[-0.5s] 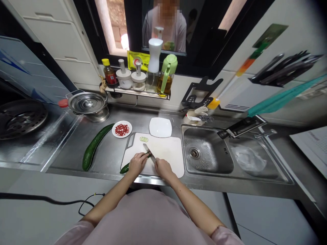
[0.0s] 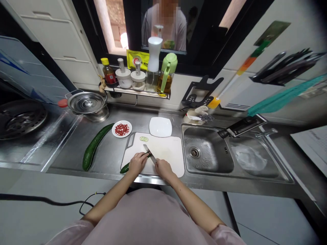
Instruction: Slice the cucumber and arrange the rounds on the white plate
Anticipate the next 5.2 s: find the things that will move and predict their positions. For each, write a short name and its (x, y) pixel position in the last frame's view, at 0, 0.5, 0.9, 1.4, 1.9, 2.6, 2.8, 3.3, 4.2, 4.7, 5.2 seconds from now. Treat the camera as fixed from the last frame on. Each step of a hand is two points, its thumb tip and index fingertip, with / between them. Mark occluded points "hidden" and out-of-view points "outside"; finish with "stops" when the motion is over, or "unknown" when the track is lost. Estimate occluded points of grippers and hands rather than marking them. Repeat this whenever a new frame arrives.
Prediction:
kitchen knife with black handle: (152, 157) (152, 156) (151, 156) (151, 156) (161, 156) (164, 158) (165, 159) (167, 158) (166, 156) (163, 152) (154, 155)
thin cucumber round: hidden hidden hidden hidden hidden (153, 154) (154, 152) (148, 140) stops
left hand: (147, 158)/(149, 154) (147, 158)/(149, 154) (147, 158)/(149, 154) (146, 158)/(148, 154) (137, 145)/(138, 142) (153, 154)/(152, 153) (152, 151)/(153, 150) (145, 140)/(147, 140) (143, 136)/(144, 136) (140, 149)/(142, 148) (147, 158)/(149, 155)
right hand: (157, 164)/(156, 163) (156, 163)/(155, 162) (156, 162)/(155, 162) (156, 161)/(156, 161) (166, 159)/(163, 157) (166, 159)/(163, 154) (167, 159)/(164, 154) (171, 161)/(168, 156) (170, 159)/(168, 154) (167, 157)/(166, 158) (157, 161)/(158, 161)

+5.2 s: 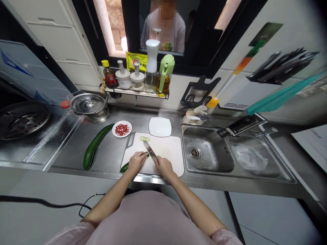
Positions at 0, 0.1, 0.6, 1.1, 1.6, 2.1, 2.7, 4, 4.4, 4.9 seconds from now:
kitchen knife with black handle: (153, 154) (153, 154) (152, 154) (152, 156) (151, 156) (151, 157) (151, 157) (152, 155) (160, 155) (162, 157)
left hand: (146, 157)/(149, 154) (146, 157)/(149, 154) (146, 157)/(148, 154) (146, 157)/(148, 154) (146, 157)/(148, 154) (146, 156)/(148, 154) (146, 157)/(149, 154) (146, 156)/(148, 154) (137, 146)/(138, 144) (153, 153)/(152, 151)
right hand: (157, 160)/(157, 160) (156, 160)/(157, 160) (156, 161)/(156, 161) (157, 162)/(156, 163) (156, 162)/(156, 163) (156, 162)/(156, 163) (156, 162)/(155, 163) (156, 159)/(156, 160) (165, 157)/(163, 155) (165, 158)/(162, 152)

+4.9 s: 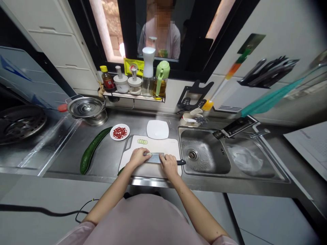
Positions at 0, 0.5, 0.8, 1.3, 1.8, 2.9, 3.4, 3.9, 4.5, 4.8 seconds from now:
kitchen knife with black handle: (160, 159) (164, 160) (166, 160) (166, 158) (166, 158) (162, 160) (161, 158) (151, 158) stops
thin cucumber round: (150, 154) (150, 146) (148, 143) stops
left hand: (150, 155)/(149, 153) (149, 146)/(149, 146) (146, 142)/(148, 142) (145, 141)/(147, 140) (146, 141)/(146, 141) (134, 150)/(135, 149) (142, 158)/(143, 156) (142, 160)/(145, 157) stops
right hand: (163, 160)/(160, 154) (168, 163)/(166, 157) (171, 164)/(168, 157) (169, 162)/(167, 156) (170, 162)/(167, 156) (167, 164)/(164, 158) (166, 161)/(164, 159) (155, 164)/(155, 164) stops

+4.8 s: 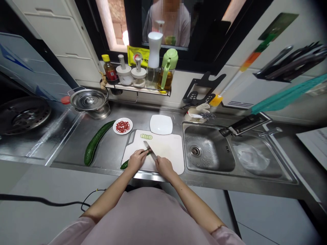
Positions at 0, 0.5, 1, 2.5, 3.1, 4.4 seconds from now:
kitchen knife with black handle: (153, 154) (153, 154) (153, 155) (151, 155) (153, 152) (166, 158)
left hand: (146, 154)/(149, 152) (146, 154)/(149, 151) (146, 155)/(149, 151) (146, 154)/(149, 151) (146, 154)/(148, 152) (151, 143)/(152, 142)
right hand: (157, 160)/(157, 160) (157, 160)/(157, 161) (157, 161)/(157, 162) (155, 159)/(154, 160) (156, 157)/(156, 157) (170, 160)/(168, 154)

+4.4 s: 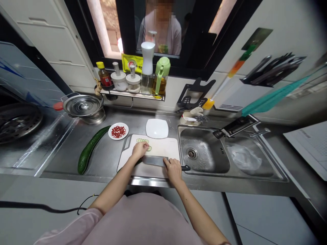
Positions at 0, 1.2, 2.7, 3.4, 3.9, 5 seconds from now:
kitchen knife with black handle: (162, 162) (164, 160) (150, 157) stops
partly sliced cucumber: (136, 163) (136, 163) (130, 163) stops
left hand: (147, 147)/(148, 147) (147, 140)/(148, 141) (142, 159)/(144, 156) stops
right hand: (167, 164)/(164, 158) (169, 164)/(166, 158) (153, 163)/(154, 163) (151, 163)/(152, 164) stops

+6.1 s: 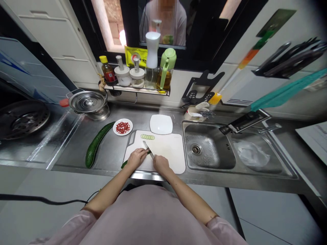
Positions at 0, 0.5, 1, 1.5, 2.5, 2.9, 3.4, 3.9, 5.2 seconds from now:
kitchen knife with black handle: (151, 154) (151, 154) (151, 152) (157, 151) (163, 155) (166, 157) (170, 156) (170, 156) (155, 150)
thin cucumber round: hidden hidden hidden hidden (154, 151) (154, 141) (156, 138) stops
left hand: (146, 154)/(149, 151) (146, 154)/(149, 151) (147, 154)/(149, 151) (143, 151)/(145, 149) (154, 151)/(154, 149) (152, 140)/(152, 140) (153, 137)/(155, 135) (153, 137)/(154, 138) (145, 152)/(148, 150)
right hand: (155, 159)/(155, 160) (155, 158)/(154, 160) (154, 157)/(154, 158) (160, 155)/(160, 155) (166, 156)/(163, 150) (170, 159)/(168, 152) (174, 159)/(172, 152) (174, 159)/(172, 152) (158, 157)/(158, 157)

